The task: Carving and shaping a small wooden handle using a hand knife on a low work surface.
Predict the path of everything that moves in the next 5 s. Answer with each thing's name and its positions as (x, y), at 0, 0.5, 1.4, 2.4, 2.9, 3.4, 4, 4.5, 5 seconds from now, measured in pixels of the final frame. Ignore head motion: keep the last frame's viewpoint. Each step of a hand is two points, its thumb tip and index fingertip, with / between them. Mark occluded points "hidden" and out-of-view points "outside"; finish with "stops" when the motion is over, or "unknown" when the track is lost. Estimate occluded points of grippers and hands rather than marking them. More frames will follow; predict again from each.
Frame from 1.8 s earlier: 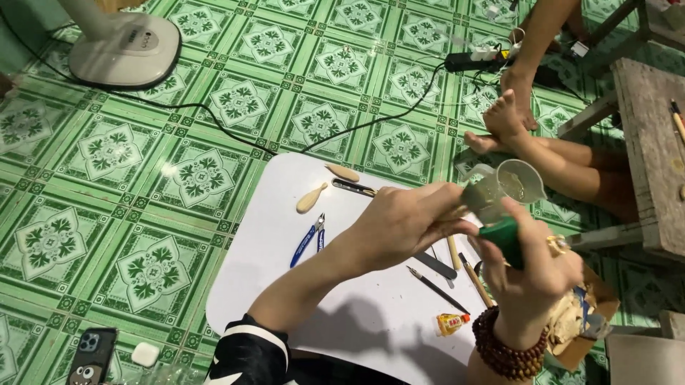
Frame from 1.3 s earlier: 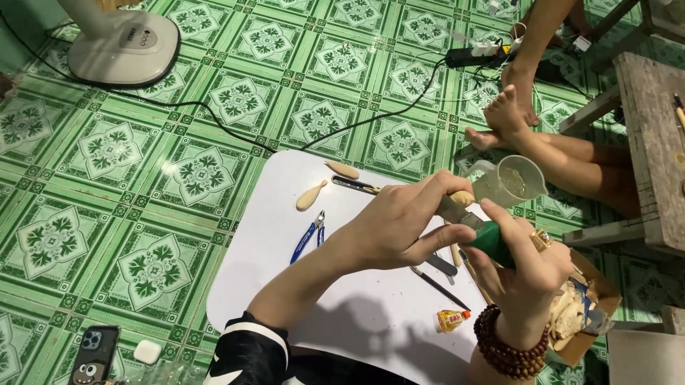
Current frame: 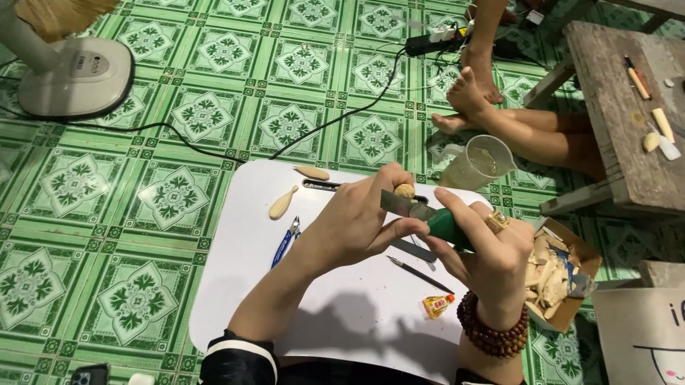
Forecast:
green-handled utility knife: (442, 221) (425, 219) (428, 216) (439, 227) (437, 215) (445, 220) (442, 222) (434, 222) (432, 226)
small wooden handle workpiece: (405, 191) (378, 192) (394, 186) (392, 193) (392, 197) (378, 195) (409, 194) (406, 194) (404, 198)
left hand: (425, 228)/(406, 184) (414, 216)/(395, 194) (419, 221)/(397, 189) (411, 234)/(399, 185) (412, 212)/(394, 188) (360, 200)/(388, 205) (421, 224)/(412, 187) (414, 224)/(409, 188) (414, 229)/(404, 185)
right hand: (420, 229)/(441, 191) (402, 225)/(416, 183) (411, 219)/(422, 186) (420, 235)/(436, 195) (421, 217)/(443, 183) (421, 225)/(441, 190) (418, 226)/(439, 189) (415, 232)/(431, 194) (411, 231)/(431, 195)

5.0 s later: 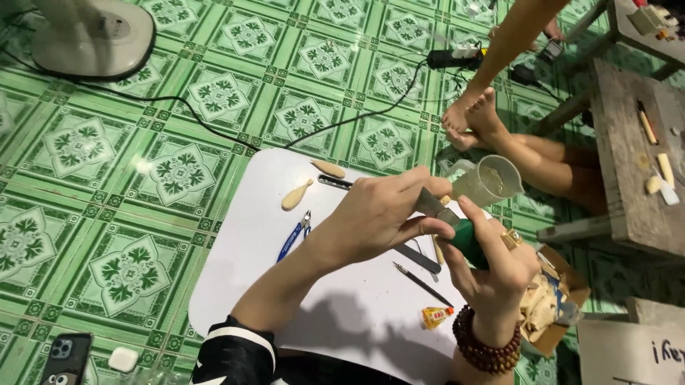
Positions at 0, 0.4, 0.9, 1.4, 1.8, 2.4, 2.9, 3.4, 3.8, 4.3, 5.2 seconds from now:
green-handled utility knife: (461, 232) (465, 232) (464, 231) (466, 228) (470, 233) (457, 241) (459, 244) (458, 239) (464, 237) (497, 234) (474, 227)
small wooden handle workpiece: (443, 200) (442, 197) (445, 196) (446, 198) (447, 201) (431, 212) (435, 214) (434, 205) (429, 201) stops
left hand: (451, 232)/(442, 187) (453, 236)/(446, 191) (453, 230)/(446, 188) (454, 224)/(433, 198) (457, 235)/(449, 196) (449, 251)/(432, 207) (454, 249)/(434, 206) (452, 243)/(436, 197) (450, 236)/(431, 192) (439, 215)/(438, 192) (421, 210)/(447, 189)
right hand: (439, 234)/(464, 201) (440, 235)/(464, 204) (442, 229)/(467, 199) (447, 226)/(472, 195) (443, 237)/(465, 205) (437, 244)/(458, 212) (438, 252)/(459, 214) (436, 241)/(457, 209) (447, 229)/(469, 204) (474, 231)/(499, 201) (449, 233)/(474, 200)

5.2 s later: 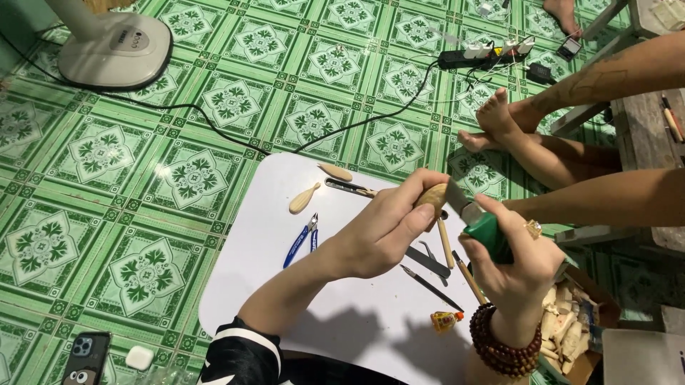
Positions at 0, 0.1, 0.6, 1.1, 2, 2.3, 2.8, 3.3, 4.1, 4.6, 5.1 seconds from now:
green-handled utility knife: (482, 227) (475, 230) (462, 237) (461, 231) (475, 227) (464, 233) (461, 231) (459, 229) (464, 226) (472, 237) (475, 238)
small wooden handle workpiece: (432, 197) (427, 199) (435, 200) (431, 197) (425, 207) (432, 193) (428, 191) (426, 191) (410, 206) (444, 200) (449, 207)
left hand: (427, 210)/(452, 188) (427, 207)/(451, 190) (436, 244)/(451, 175) (440, 231)/(437, 206) (452, 225)/(436, 206) (452, 238)/(437, 200) (440, 228)/(438, 194) (436, 227)/(436, 188) (445, 221)/(428, 197) (461, 241)/(459, 189) (460, 250)/(449, 209)
right hand: (456, 232)/(481, 199) (450, 235)/(475, 200) (441, 245)/(461, 206) (444, 229)/(468, 198) (457, 224)/(486, 191) (445, 232)/(464, 201) (442, 228)/(469, 196) (442, 231)/(468, 196) (448, 226)/(475, 193) (453, 244)/(469, 206) (460, 234)/(479, 204)

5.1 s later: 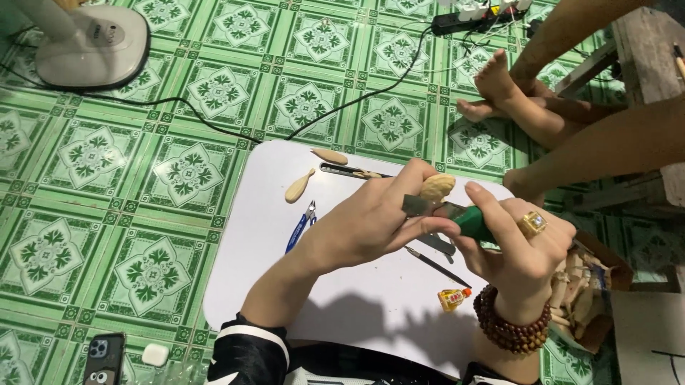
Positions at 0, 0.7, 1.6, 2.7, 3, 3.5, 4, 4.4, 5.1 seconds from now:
green-handled utility knife: (467, 219) (462, 218) (472, 218) (462, 212) (493, 202) (478, 204) (471, 204) (494, 202) (492, 223)
small wooden handle workpiece: (436, 188) (430, 180) (421, 182) (426, 174) (419, 174) (417, 177) (415, 178) (414, 175) (428, 193)
left hand: (449, 233)/(436, 191) (449, 229)/(436, 174) (450, 236)/(433, 184) (446, 222)/(425, 178) (449, 217)/(423, 168) (449, 220)/(424, 170) (449, 226)/(425, 168) (442, 204)/(414, 170) (446, 208)/(441, 192)
right hand: (451, 216)/(470, 182) (440, 216)/(459, 183) (447, 216)/(470, 182) (440, 207)/(465, 176) (469, 198)/(498, 168) (459, 205)/(480, 172) (450, 209)/(474, 172) (456, 204)/(481, 182) (450, 221)/(451, 207)

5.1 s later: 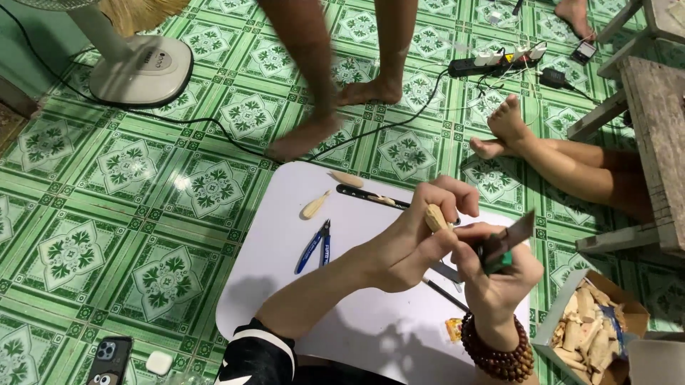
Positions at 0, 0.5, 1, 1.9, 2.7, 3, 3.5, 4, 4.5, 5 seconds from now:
green-handled utility knife: (499, 252) (502, 255) (483, 250) (462, 227) (488, 234) (466, 234) (520, 223) (509, 251) (502, 251) (508, 246)
small wooden handle workpiece: (437, 220) (436, 220) (426, 229) (443, 193) (441, 195) (447, 201) (436, 210) (450, 225) (453, 231) (445, 230)
left hand: (453, 234)/(449, 219) (447, 231)/(454, 215) (431, 247)/(440, 220) (435, 223)/(448, 197) (433, 203)/(448, 188) (442, 231)/(461, 200) (449, 227)/(441, 214) (436, 225)/(445, 224) (439, 231)/(438, 233) (445, 237)/(447, 232)
right hand: (458, 248)/(459, 235) (460, 247)/(463, 240) (446, 247)/(458, 234) (444, 236)/(464, 206) (462, 231)/(487, 205) (444, 238)/(464, 210) (496, 212)/(526, 191) (463, 247)/(473, 218) (457, 240)/(462, 230) (466, 234)/(472, 227)

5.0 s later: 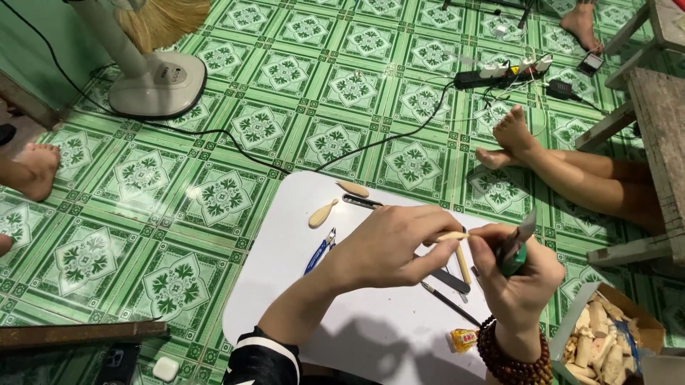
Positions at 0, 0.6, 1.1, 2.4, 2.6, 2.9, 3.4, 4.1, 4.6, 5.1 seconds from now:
green-handled utility knife: (514, 252) (469, 241) (525, 225) (507, 247) (506, 245) (511, 244) (512, 246) (474, 234) stops
small wooden handle workpiece: (451, 236) (443, 212) (445, 207) (456, 234) (455, 233) (459, 235) (455, 233) (449, 220) hidden hidden
left hand: (451, 242)/(452, 237) (440, 235)/(460, 207) (437, 219)/(453, 207) (445, 241)/(453, 226) (445, 240)/(454, 228) (445, 243)/(456, 230) (458, 239)/(457, 226) (443, 230)/(462, 209) (454, 231)/(470, 207) (454, 228)/(460, 216)
right hand: (471, 241)/(477, 234) (448, 247)/(464, 218) (495, 220)/(522, 204) (468, 242)/(471, 234) (467, 240)/(470, 236) (472, 241)/(475, 242) (473, 241)/(477, 239) (454, 248)/(470, 216) (454, 243)/(474, 213) (459, 235)/(485, 207)

